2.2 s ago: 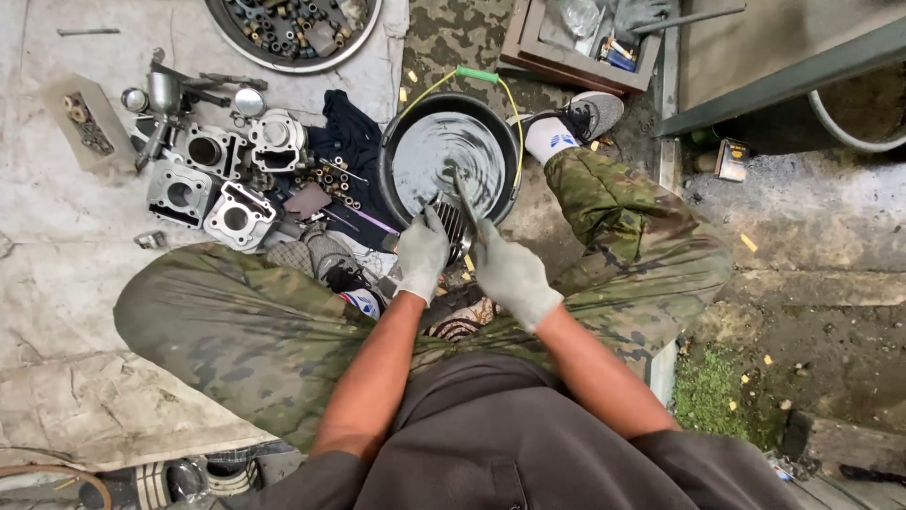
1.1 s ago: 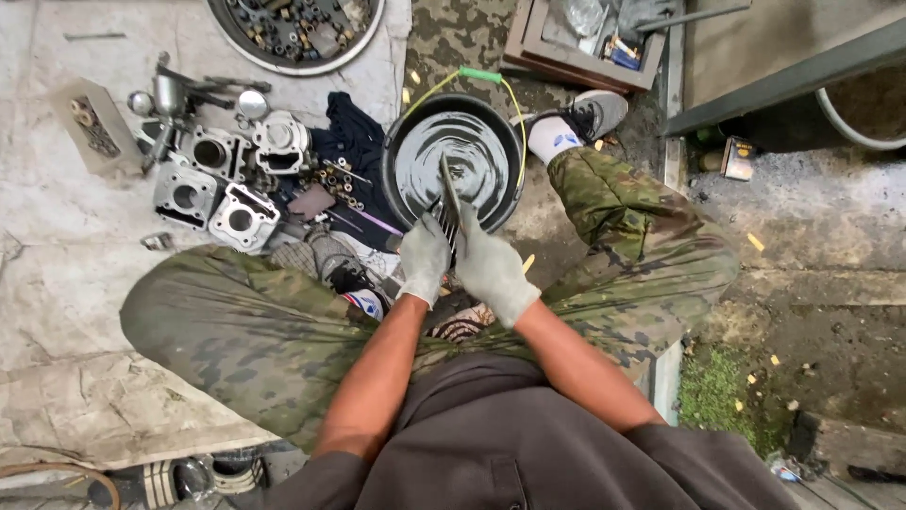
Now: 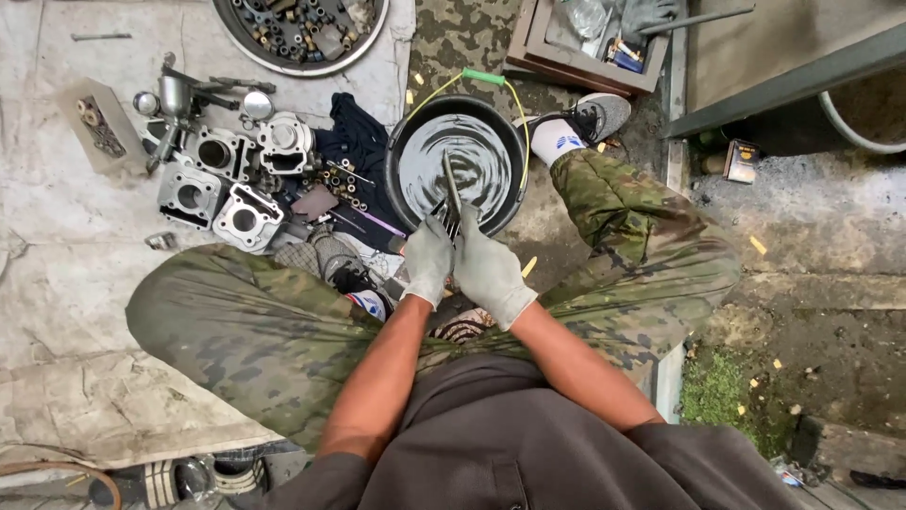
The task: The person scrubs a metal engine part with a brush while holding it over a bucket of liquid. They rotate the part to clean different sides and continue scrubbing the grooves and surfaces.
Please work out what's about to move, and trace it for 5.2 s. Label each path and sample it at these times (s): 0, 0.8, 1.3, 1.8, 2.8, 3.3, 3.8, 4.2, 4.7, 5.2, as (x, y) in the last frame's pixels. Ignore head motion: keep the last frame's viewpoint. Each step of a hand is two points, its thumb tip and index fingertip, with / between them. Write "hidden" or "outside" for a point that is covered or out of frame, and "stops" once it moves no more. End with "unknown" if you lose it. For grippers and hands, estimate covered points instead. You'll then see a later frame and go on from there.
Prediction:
wire brush with orange handle: (453, 193) (449, 192) (461, 170) (464, 179) (458, 166) (460, 184) (458, 181) (452, 184) (468, 164) (492, 189)
left hand: (433, 218)/(436, 236) (435, 223)/(433, 229) (435, 228)/(432, 224) (432, 216)/(437, 237) (433, 216)/(437, 233) (432, 224)/(429, 227) (433, 215)/(437, 232) (432, 213)/(439, 231) (429, 213)/(437, 230) (456, 205)/(440, 229)
right hand: (458, 243)/(464, 210) (448, 239)/(457, 212) (461, 214)/(469, 190) (462, 225)/(471, 200) (451, 213)/(464, 184) (467, 229)/(473, 197) (458, 232)/(467, 200) (450, 235)/(457, 200) (474, 216)/(482, 184) (492, 224)/(501, 202)

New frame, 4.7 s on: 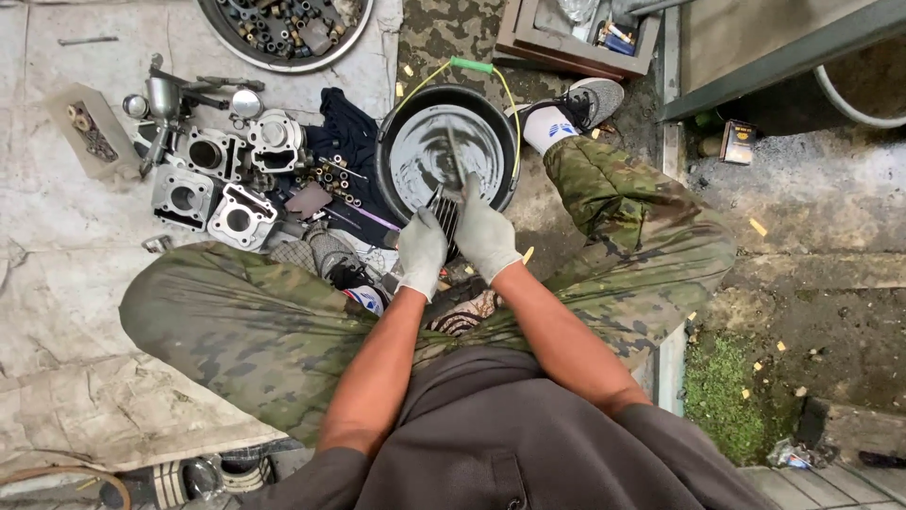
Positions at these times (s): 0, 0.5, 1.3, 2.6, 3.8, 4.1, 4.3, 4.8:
wire brush with orange handle: (457, 159) (483, 183) (479, 215) (478, 209) (474, 206) (465, 177) (487, 216) (478, 203)
left hand: (422, 210)/(431, 226) (448, 200)/(434, 225) (448, 225)/(427, 225) (447, 211)/(428, 223) (445, 212)/(429, 221) (453, 212)/(437, 218) stops
right hand: (465, 210)/(472, 179) (483, 218)/(493, 195) (498, 248)/(499, 235) (498, 252)/(503, 237) (491, 247)/(500, 248) (476, 219)/(487, 222) (501, 253)/(512, 253) (489, 246)/(496, 238)

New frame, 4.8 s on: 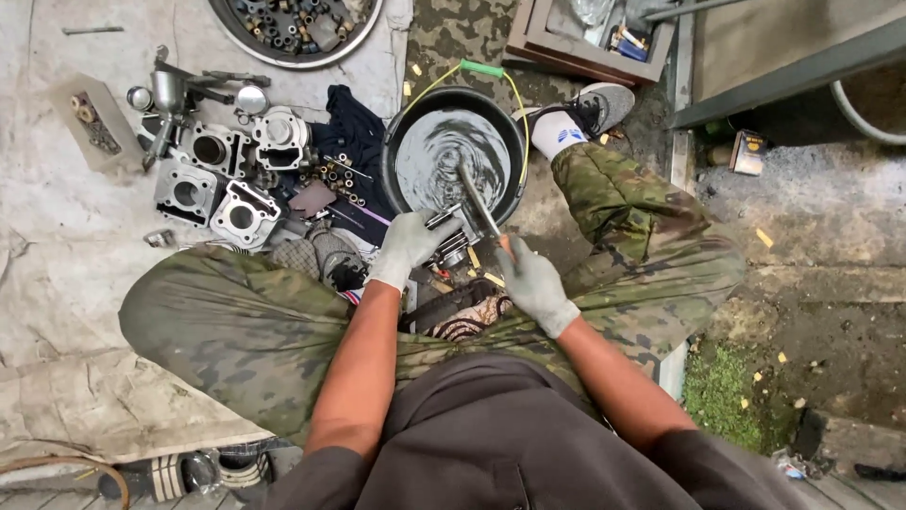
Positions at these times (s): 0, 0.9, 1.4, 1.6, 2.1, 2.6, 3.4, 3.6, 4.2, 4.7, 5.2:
wire brush with orange handle: (483, 210) (483, 216) (472, 199) (486, 220) (492, 227) (486, 215) (498, 235) (501, 219) (479, 186) (514, 245) (511, 243)
right hand: (493, 254)/(500, 245) (497, 255)/(505, 251) (482, 242)/(492, 241) (501, 261)/(509, 259) (501, 267)/(513, 267) (493, 254)/(503, 255) (499, 270)/(503, 269) (503, 255)/(514, 254) (490, 207)/(499, 206) (533, 276)/(541, 265) (525, 274)/(532, 273)

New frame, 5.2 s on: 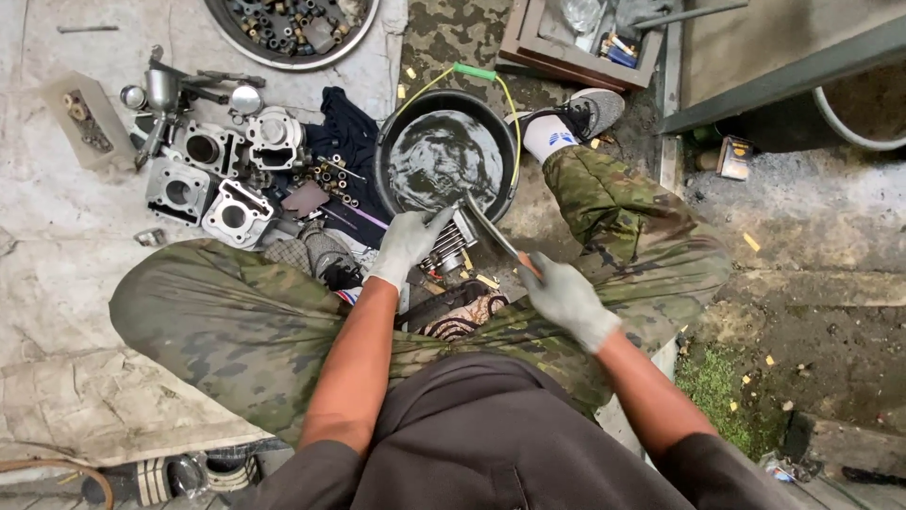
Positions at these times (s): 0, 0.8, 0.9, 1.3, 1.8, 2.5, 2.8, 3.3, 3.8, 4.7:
finned metal engine cylinder: (446, 241) (453, 245) (452, 242) (451, 242) (451, 243) (455, 245) (459, 243) (466, 217) (458, 216) (445, 227)
wire brush with orange handle: (501, 241) (484, 215) (477, 196) (485, 213) (484, 203) (491, 187) (509, 185) (511, 184) (507, 186) (478, 180)
left hand: (455, 215)/(440, 236) (458, 218)/(441, 234) (459, 216)/(443, 233) (457, 213)/(442, 235) (459, 212)/(447, 231) (469, 241)/(443, 235) (478, 251)/(451, 238) (472, 241)/(451, 216) (467, 249)/(445, 219) (450, 226)/(431, 233)
right hand: (515, 271)/(522, 271) (495, 256)/(502, 253) (483, 236)/(491, 235) (496, 259)/(502, 247) (481, 242)/(494, 244) (493, 221)/(502, 215) (510, 219)/(513, 217) (499, 206)/(499, 215) (485, 216)/(490, 213) (454, 236)/(469, 213)

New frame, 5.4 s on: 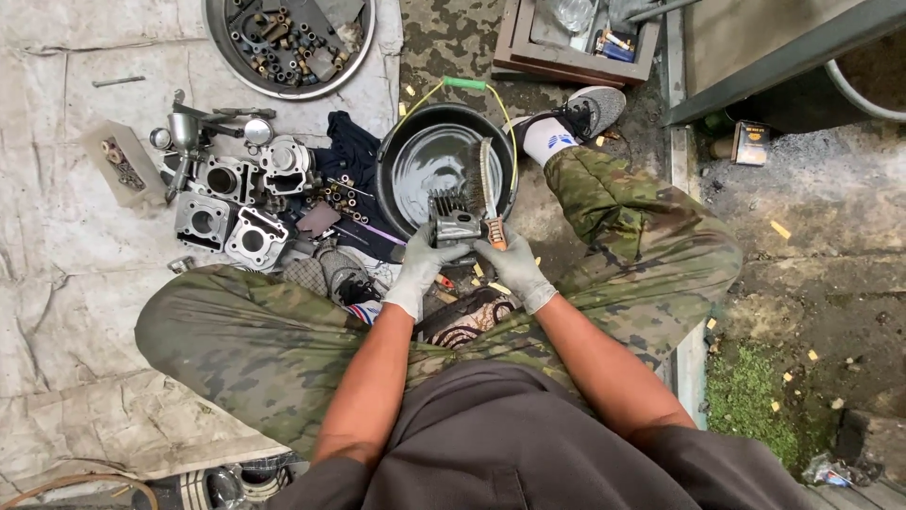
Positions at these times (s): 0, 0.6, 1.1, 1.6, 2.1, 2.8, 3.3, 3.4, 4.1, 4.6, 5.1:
wire brush with orange handle: (490, 194) (493, 199) (485, 196) (487, 196) (471, 209) (475, 200) (461, 190) (460, 197) (455, 190) (474, 192) (458, 208)
left hand: (473, 249)/(453, 229) (467, 238)/(452, 236) (488, 261)/(461, 246) (480, 251)/(458, 240) (472, 245)/(452, 242) (474, 241)/(453, 236) (471, 239)/(452, 239) (470, 241)/(449, 240) (465, 235)/(445, 234) stops
right hand: (472, 241)/(478, 239) (485, 241)/(491, 232) (495, 217)/(501, 208) (503, 238)/(506, 215) (488, 257)/(488, 222) (495, 246)/(495, 219) (479, 230)/(477, 198) (480, 247)/(480, 217) (472, 235)/(469, 201) (483, 233)/(488, 206) (473, 246)/(472, 222)

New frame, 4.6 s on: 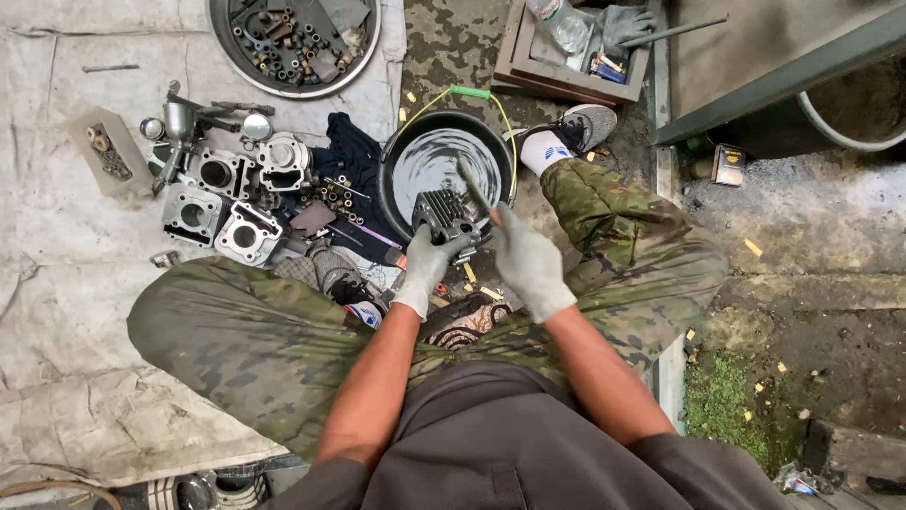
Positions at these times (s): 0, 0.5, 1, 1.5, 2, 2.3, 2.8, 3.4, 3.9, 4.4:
wire brush with orange handle: (478, 194) (462, 209) (456, 218) (445, 191) (447, 189) (438, 192) (439, 191) (445, 193) (440, 183) (437, 182)
right hand: (487, 233)/(491, 209) (476, 246)/(475, 223) (468, 258)/(469, 230) (465, 236)/(463, 205) (465, 231)/(464, 200) (458, 232)/(456, 202) (461, 239)/(458, 212) (461, 240)/(461, 209) (458, 227)/(458, 200) (454, 228)/(454, 200)

